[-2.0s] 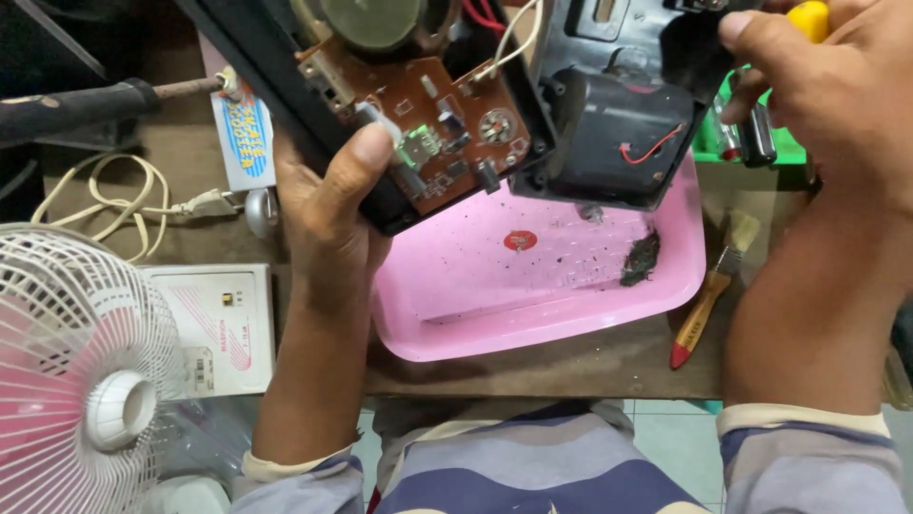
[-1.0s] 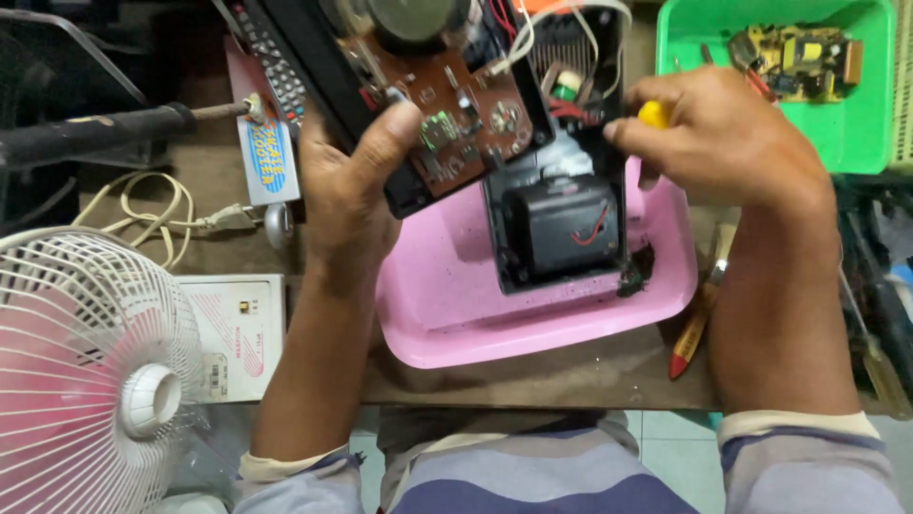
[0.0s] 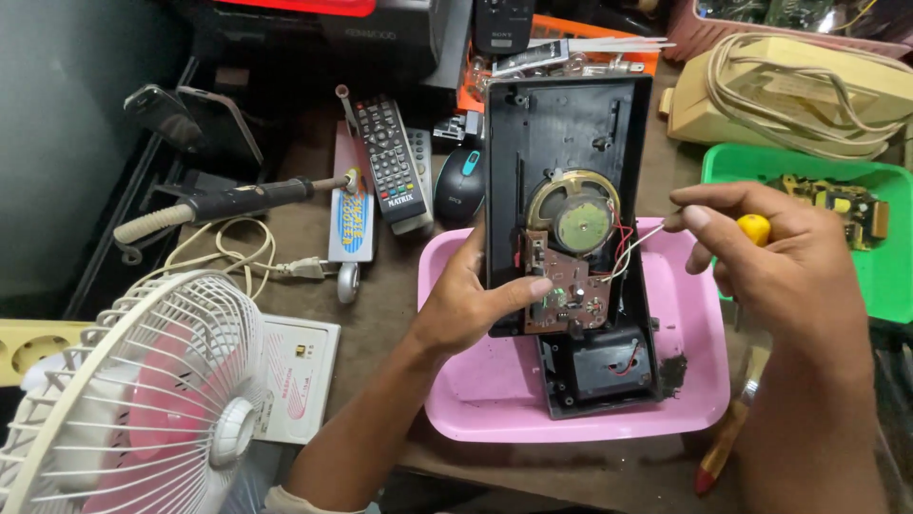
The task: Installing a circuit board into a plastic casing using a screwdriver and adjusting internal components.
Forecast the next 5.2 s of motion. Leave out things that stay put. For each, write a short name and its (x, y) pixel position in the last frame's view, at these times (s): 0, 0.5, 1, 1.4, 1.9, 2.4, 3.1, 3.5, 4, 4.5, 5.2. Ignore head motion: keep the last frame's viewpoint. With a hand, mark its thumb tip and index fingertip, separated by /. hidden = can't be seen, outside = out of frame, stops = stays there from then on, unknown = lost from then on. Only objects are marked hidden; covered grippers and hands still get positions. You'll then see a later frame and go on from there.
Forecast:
black casing half with speaker and circuit board: (562, 204) (588, 224) (576, 242) (577, 245) (571, 245) (571, 236) (558, 222) (543, 219) (552, 221) (555, 239) (553, 243)
yellow-handled screwdriver: (752, 230) (717, 238) (790, 226) (844, 255) (788, 266) (655, 314) (718, 295) (698, 312) (640, 370) (601, 402) (582, 408)
left hand: (547, 283)/(532, 202) (555, 301)/(555, 241) (558, 307)/(554, 234) (557, 311)/(552, 232) (549, 308)/(546, 230) (558, 304)/(552, 236) (544, 293)/(527, 201) (530, 273)/(526, 218) (534, 274)/(521, 247) (535, 283)/(522, 248) (526, 281)/(531, 235)
right hand: (691, 211)/(676, 202) (659, 232)/(653, 228) (731, 212)/(730, 173) (808, 230)/(823, 157) (725, 259)/(742, 228) (614, 300)/(607, 273) (642, 277)/(655, 261) (648, 308)/(629, 306) (603, 304)/(585, 309) (605, 329)/(555, 317) (595, 350)/(578, 325)

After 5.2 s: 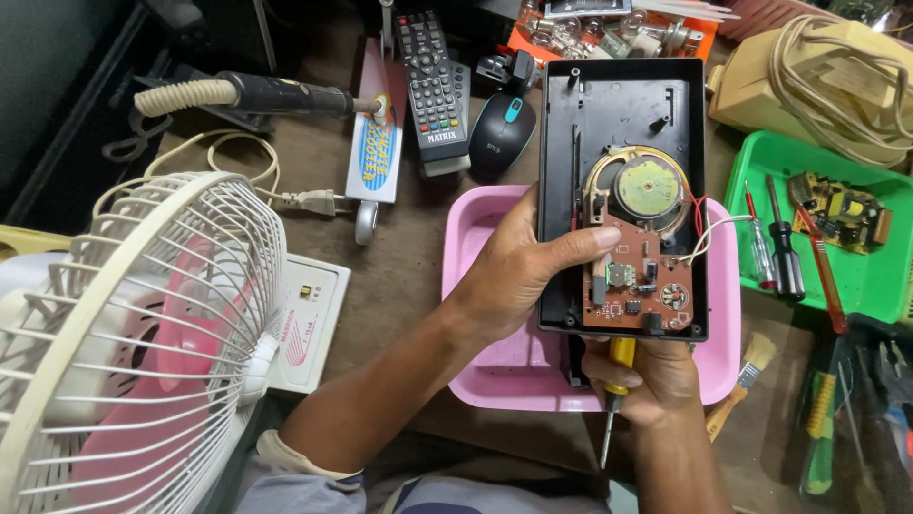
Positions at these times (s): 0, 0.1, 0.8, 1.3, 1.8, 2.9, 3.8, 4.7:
black casing half with speaker and circuit board: (623, 200) (624, 200) (645, 208) (652, 203) (657, 211) (667, 223) stops
yellow-handled screwdriver: (618, 374) (618, 374) (615, 384) (615, 386) (618, 392) (608, 404) (602, 404) (599, 402)
left hand: (611, 233)/(607, 187) (612, 234)/(608, 197) (633, 271)/(629, 196) (630, 276)/(626, 197) (626, 283)/(622, 206) (627, 295)/(634, 201) stops
right hand: (639, 318)/(621, 292) (636, 322)/(617, 291) (644, 305)/(629, 302) (635, 289)/(610, 297) (647, 318)/(629, 309) (636, 309)/(627, 324) (630, 311)/(614, 322) (626, 311)/(609, 322)

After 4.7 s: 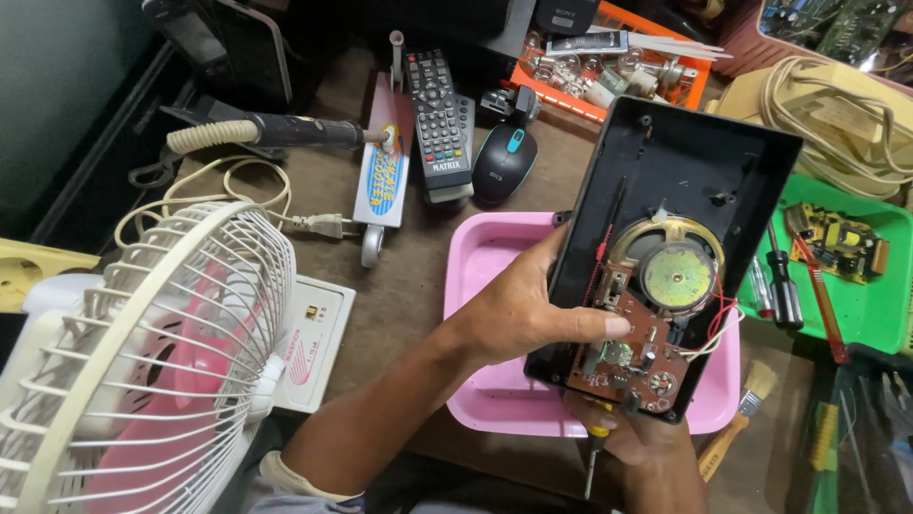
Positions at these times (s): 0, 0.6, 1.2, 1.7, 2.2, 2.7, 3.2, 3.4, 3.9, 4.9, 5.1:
black casing half with speaker and circuit board: (662, 257) (647, 239) (628, 228) (626, 221) (629, 226) (631, 230) (628, 230) (625, 228) (630, 227) (631, 230) (633, 235)
yellow-handled screwdriver: (598, 428) (594, 412) (592, 406) (589, 401) (597, 400) (596, 403) (591, 404) stops
left hand: (623, 327)/(634, 236) (620, 306)/(618, 234) (616, 288)/(609, 227) (618, 282)/(613, 215) (622, 284)/(612, 222) (623, 290)/(616, 231) (623, 289)/(615, 230) (621, 286)/(612, 232) (624, 287)/(617, 226) stops
right hand: (624, 338)/(608, 348) (630, 335)/(584, 329) (642, 353)/(590, 327) (634, 353)/(582, 328) (643, 348)/(577, 329) (638, 349)/(582, 328) (641, 359)/(582, 328) (645, 360)/(587, 334) (642, 357)/(588, 329) (644, 354)/(591, 334) (638, 350)/(585, 335)

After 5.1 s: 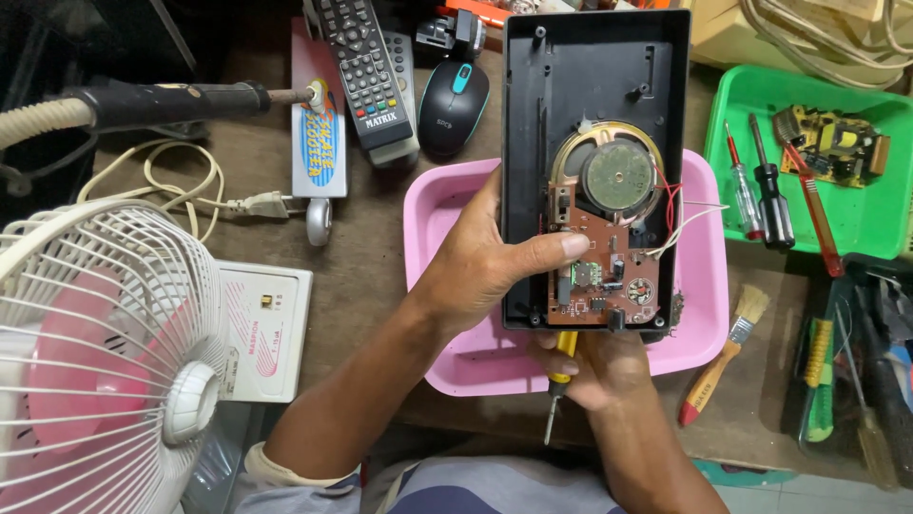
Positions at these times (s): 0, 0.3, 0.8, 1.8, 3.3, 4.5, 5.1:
black casing half with speaker and circuit board: (592, 171) (589, 167) (583, 163) (591, 166) (487, 211) (461, 228) (464, 226)
black casing half with battery compartment: (656, 337) (656, 337) (656, 337) (656, 337) (656, 337) (656, 337) (606, 249)
yellow-handled screwdriver: (562, 360) (565, 359) (577, 358) (577, 365) (731, 399) (725, 294) (700, 288)
left hand: (581, 241)/(573, 169) (579, 238)/(571, 165) (564, 225)/(562, 168) (578, 240)/(572, 168) (497, 268)/(470, 193) (482, 284)/(448, 220) (483, 291)/(441, 225)
right hand: (611, 297)/(556, 287) (617, 290)/(556, 285) (601, 307)/(570, 277) (628, 309)/(569, 283) (758, 337)/(685, 328) (682, 282)/(685, 259) (672, 270)/(661, 251)

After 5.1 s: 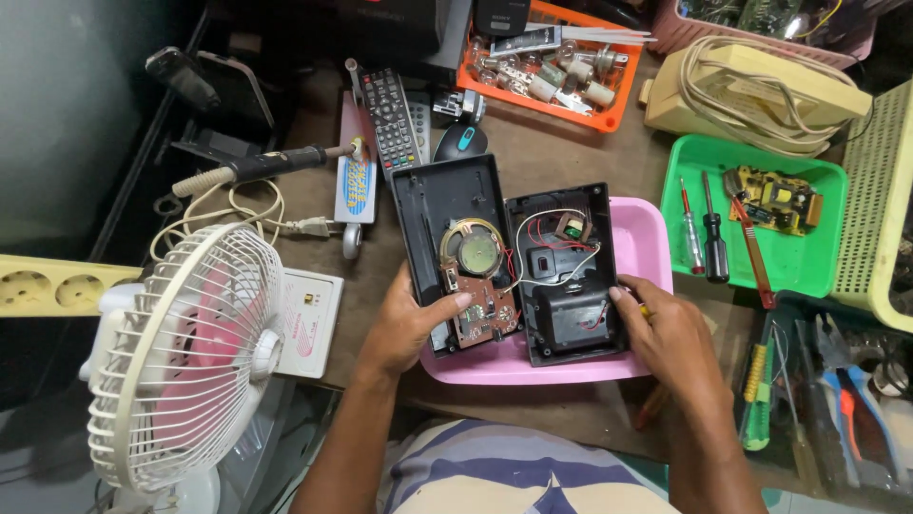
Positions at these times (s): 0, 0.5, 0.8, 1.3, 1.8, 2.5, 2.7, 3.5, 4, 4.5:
black casing half with speaker and circuit board: (459, 251) (461, 243) (482, 229) (491, 236) (500, 238) (497, 239) (496, 239) (497, 249) stops
black casing half with battery compartment: (566, 274) (563, 273) (592, 263) (596, 268) stops
yellow-handled screwdriver: (643, 310) (629, 310) (650, 309) (657, 307) (661, 313) (655, 314) (655, 315) (655, 317) (696, 325) (716, 352)
left hand: (470, 300)/(443, 250) (473, 285)/(450, 242) (486, 275)/(467, 214) (494, 284)/(473, 222) (502, 287)/(484, 230) (491, 279)/(447, 209) (486, 280)/(443, 212) (481, 297)/(443, 234) (461, 272)/(466, 275) (434, 269)/(441, 305)
right hand: (620, 294)/(618, 279) (612, 288)/(610, 285) (640, 286)/(636, 281) (639, 287)/(639, 281) (641, 292)/(640, 281) (640, 291)/(642, 281) (640, 292)/(641, 283) (636, 294)/(640, 283) (671, 296)/(665, 282) (692, 313)/(696, 358)

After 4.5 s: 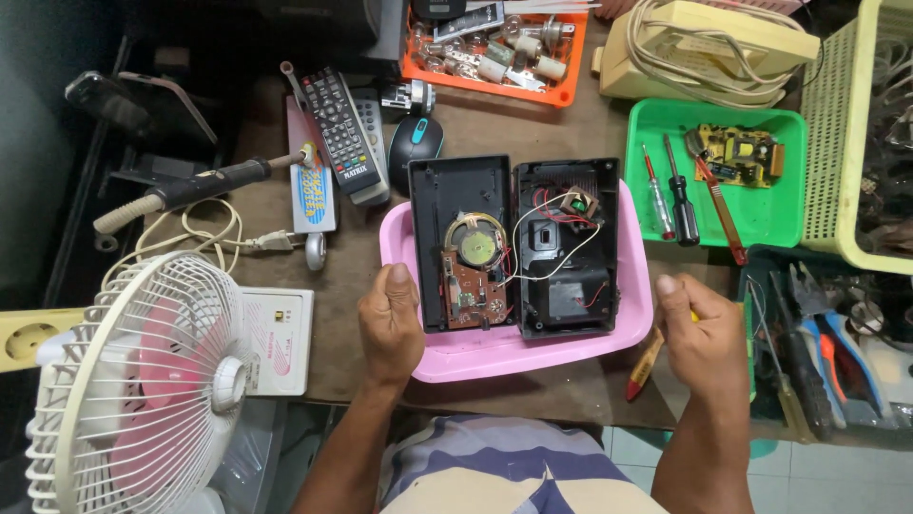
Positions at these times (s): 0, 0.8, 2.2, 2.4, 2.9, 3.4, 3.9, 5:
yellow-handled screwdriver: (692, 317) (671, 311) (645, 274) (639, 280) (744, 75) hidden hidden (648, 313)
left hand: (399, 271)/(412, 305) (406, 265)/(419, 302) (432, 287)/(416, 259) (449, 284)/(418, 239) (456, 285)/(429, 244) (455, 286)/(431, 246) (452, 284)/(420, 239) (486, 280)/(431, 230)
right hand: (664, 281)/(673, 326) (642, 282)/(647, 315) (617, 261)/(624, 260) (611, 267)/(621, 259) (704, 80)/outside (725, 26)/(704, 7) (739, 41)/outside (609, 301)/(612, 270)

